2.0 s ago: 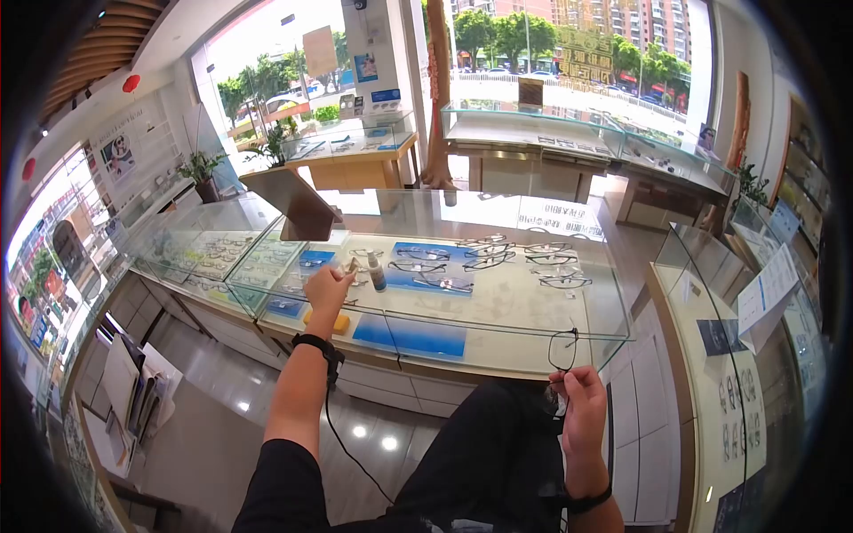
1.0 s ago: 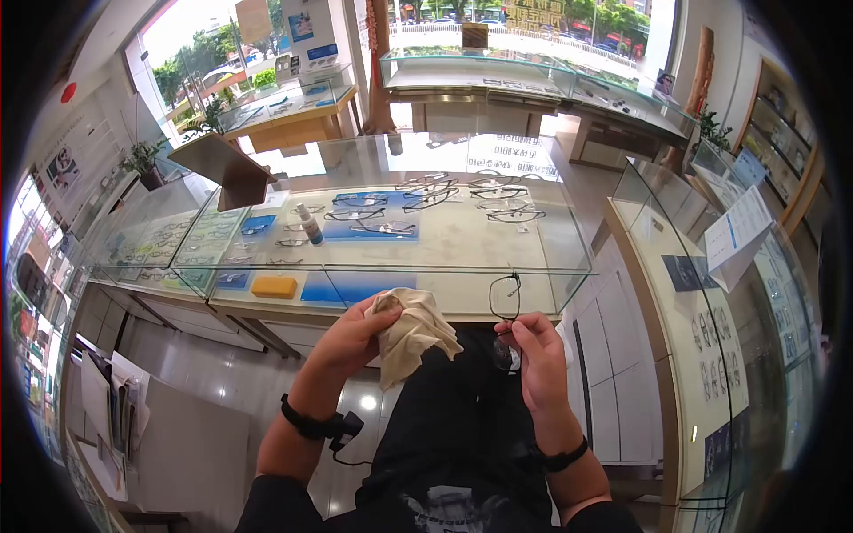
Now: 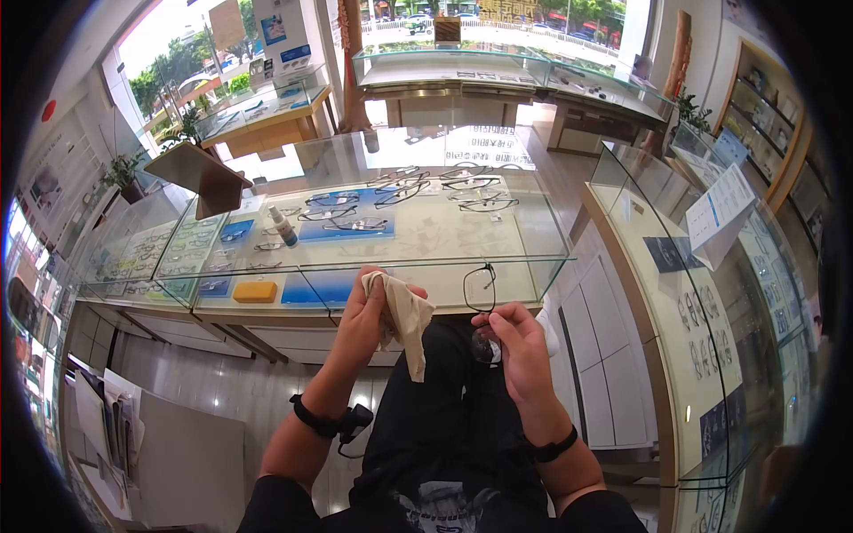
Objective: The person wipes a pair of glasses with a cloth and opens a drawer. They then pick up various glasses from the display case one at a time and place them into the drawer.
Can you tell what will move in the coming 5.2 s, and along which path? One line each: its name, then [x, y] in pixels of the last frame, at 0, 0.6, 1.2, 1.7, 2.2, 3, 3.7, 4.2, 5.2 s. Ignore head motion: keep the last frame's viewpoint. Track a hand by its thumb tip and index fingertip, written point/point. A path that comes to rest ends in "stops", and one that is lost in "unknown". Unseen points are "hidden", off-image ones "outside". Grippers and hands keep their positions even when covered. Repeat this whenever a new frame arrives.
black-framed glasses: [481, 313] [480, 311] [467, 315] [463, 320] [473, 312] [479, 304] [473, 312] stops
beige cleaning cloth: [404, 317] [405, 330] [437, 321] [435, 307] [427, 308] [454, 350] [454, 337] stops
left hand: [384, 280]/[393, 272] [417, 302]/[429, 303] [456, 307]/[441, 306] [454, 299]/[427, 299] [445, 297]/[423, 300] [471, 349]/[448, 337] [477, 335]/[443, 320] stops
right hand: [495, 316]/[490, 317] [492, 313]/[488, 313] [478, 322]/[473, 325] [469, 327]/[466, 330] [483, 315]/[479, 320] [492, 310]/[489, 306] [483, 316]/[481, 314] stops

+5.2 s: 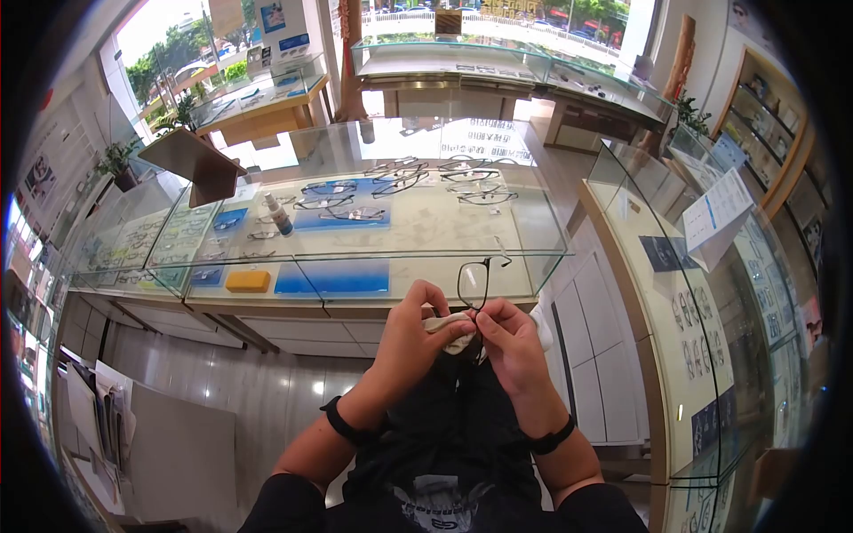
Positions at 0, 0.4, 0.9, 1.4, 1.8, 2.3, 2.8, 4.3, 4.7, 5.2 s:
black-framed glasses: [473, 309] [460, 324] [486, 313] [480, 310] [477, 314] [439, 333] [426, 357] [370, 192] [338, 153] [330, 172]
beige cleaning cloth: [450, 330] [438, 310] [329, 274] [237, 228] [252, 224] stops
left hand: [470, 330]/[441, 311] [458, 303]/[427, 287] [330, 245]/[323, 247] [229, 218]/[216, 210] [243, 230]/[232, 215] [420, 327]/[419, 295] [412, 361]/[412, 334] [253, 245]/[243, 232] stops
right hand: [483, 316]/[481, 313] [464, 336]/[462, 333] [507, 317]/[497, 318] [506, 313]/[490, 312] [503, 315]/[487, 314] [450, 338]/[444, 337] [433, 374]/[428, 367] [372, 186]/[363, 191] [336, 141]/[335, 149] [321, 149]/[317, 164]

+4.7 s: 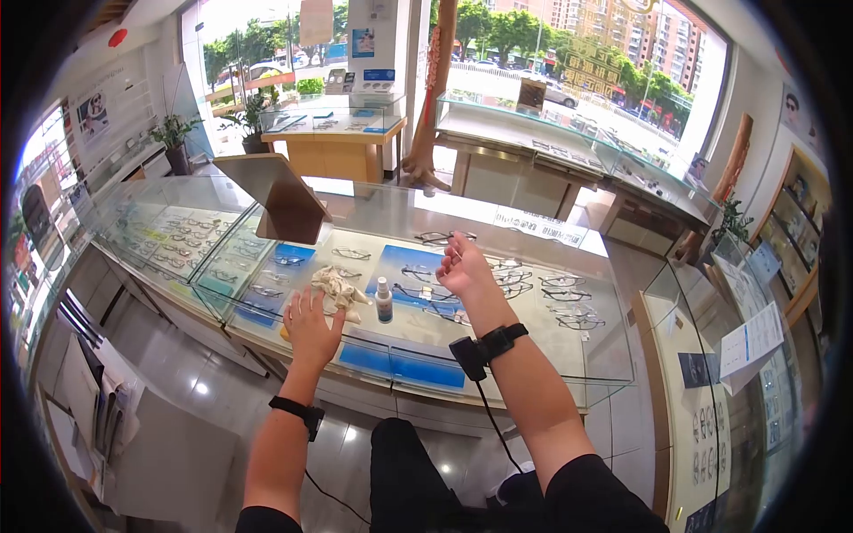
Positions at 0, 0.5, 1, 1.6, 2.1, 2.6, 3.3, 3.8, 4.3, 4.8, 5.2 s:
black-framed glasses: [445, 237] [432, 254] stops
white drawer with glass front: [473, 406] [473, 406] [473, 406] [473, 406] [518, 419] [519, 417] [507, 421] [502, 424] [499, 442] [484, 441] [484, 441]
left hand: [340, 313]/[318, 293] [339, 312]/[320, 292] [336, 310]/[319, 291] [338, 363]/[321, 357] [414, 385]/[410, 388] [413, 388]/[412, 390] [413, 398]/[403, 396] [409, 408]/[400, 405] [397, 444]/[392, 441] [312, 339]/[305, 321] [321, 292]/[304, 290]
right hand: [455, 231]/[450, 238] [434, 233]/[425, 246] [548, 315]/[544, 313] [577, 385]/[591, 347] stops

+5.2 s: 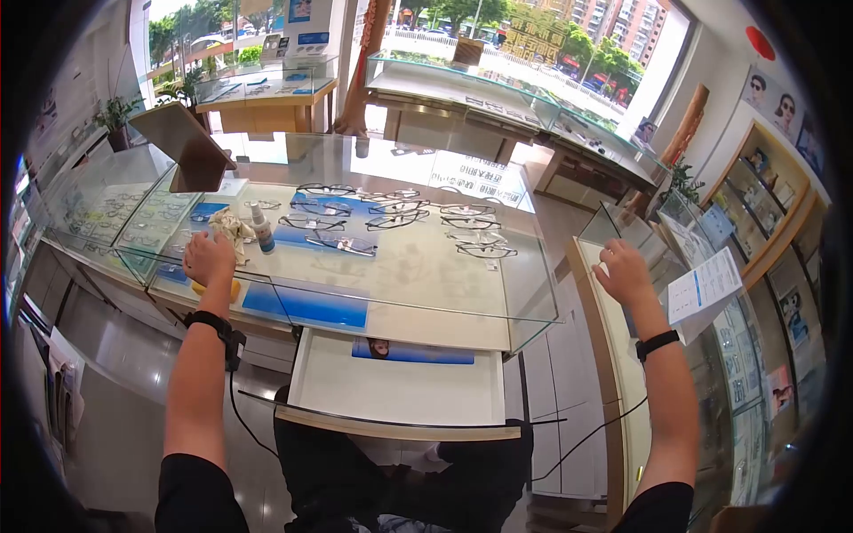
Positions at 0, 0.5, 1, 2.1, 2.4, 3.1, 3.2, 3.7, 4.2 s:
thin dark-framed glasses: [471, 223] [471, 223] [465, 214] [406, 288] [410, 246] stops
right hand: [596, 272]/[603, 262] [489, 216]/[490, 212] [477, 222]/[478, 218] [420, 293]/[418, 291] [420, 246]/[419, 245] [408, 233]/[407, 231] [413, 243]/[414, 239] [381, 363]/[399, 359] [493, 247]/[491, 245]

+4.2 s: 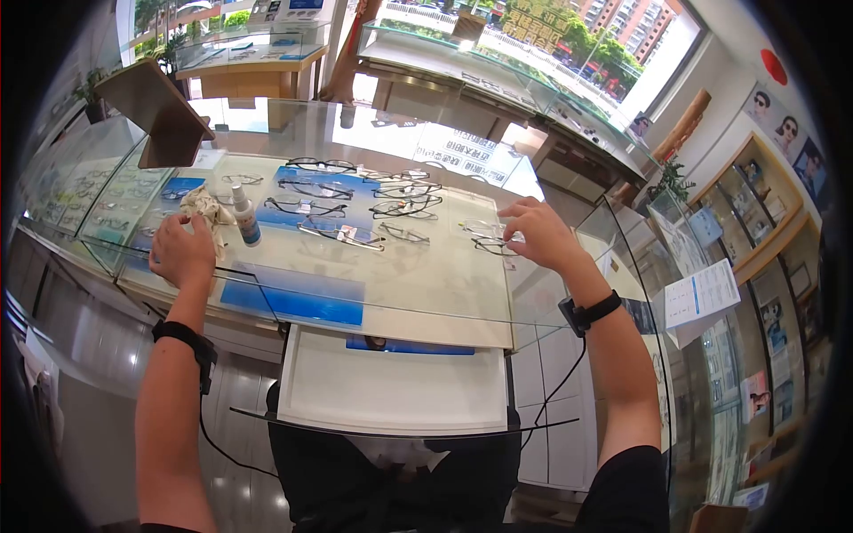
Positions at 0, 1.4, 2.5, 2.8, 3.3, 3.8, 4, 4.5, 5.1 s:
light thin-rimmed glasses: [488, 232] [401, 284] [398, 270] stops
thin metal-framed glasses: [497, 247] [401, 300] stops
right hand: [513, 244]/[511, 242] [404, 297]/[408, 296] [401, 245]/[409, 241] [402, 246]/[410, 240] [406, 266]/[408, 264] [408, 267]/[410, 267] [408, 268]/[411, 268] [408, 301]/[409, 298] [374, 327]/[376, 321]

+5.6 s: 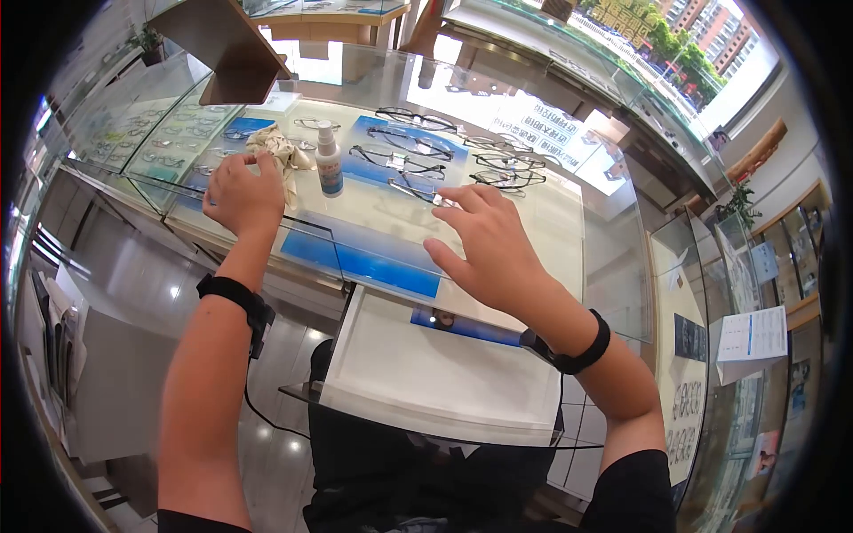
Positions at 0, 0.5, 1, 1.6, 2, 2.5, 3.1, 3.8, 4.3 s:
gold and black glasses with tag: [428, 196] [367, 335] [367, 250] [352, 249] stops
right hand: [436, 243]/[440, 216] [391, 371]/[390, 335] [371, 275]/[378, 259] [355, 293]/[362, 284] [414, 333]/[431, 324] [430, 294]/[440, 306] [426, 292]/[438, 300] [415, 290]/[427, 302] [415, 288]/[426, 300]

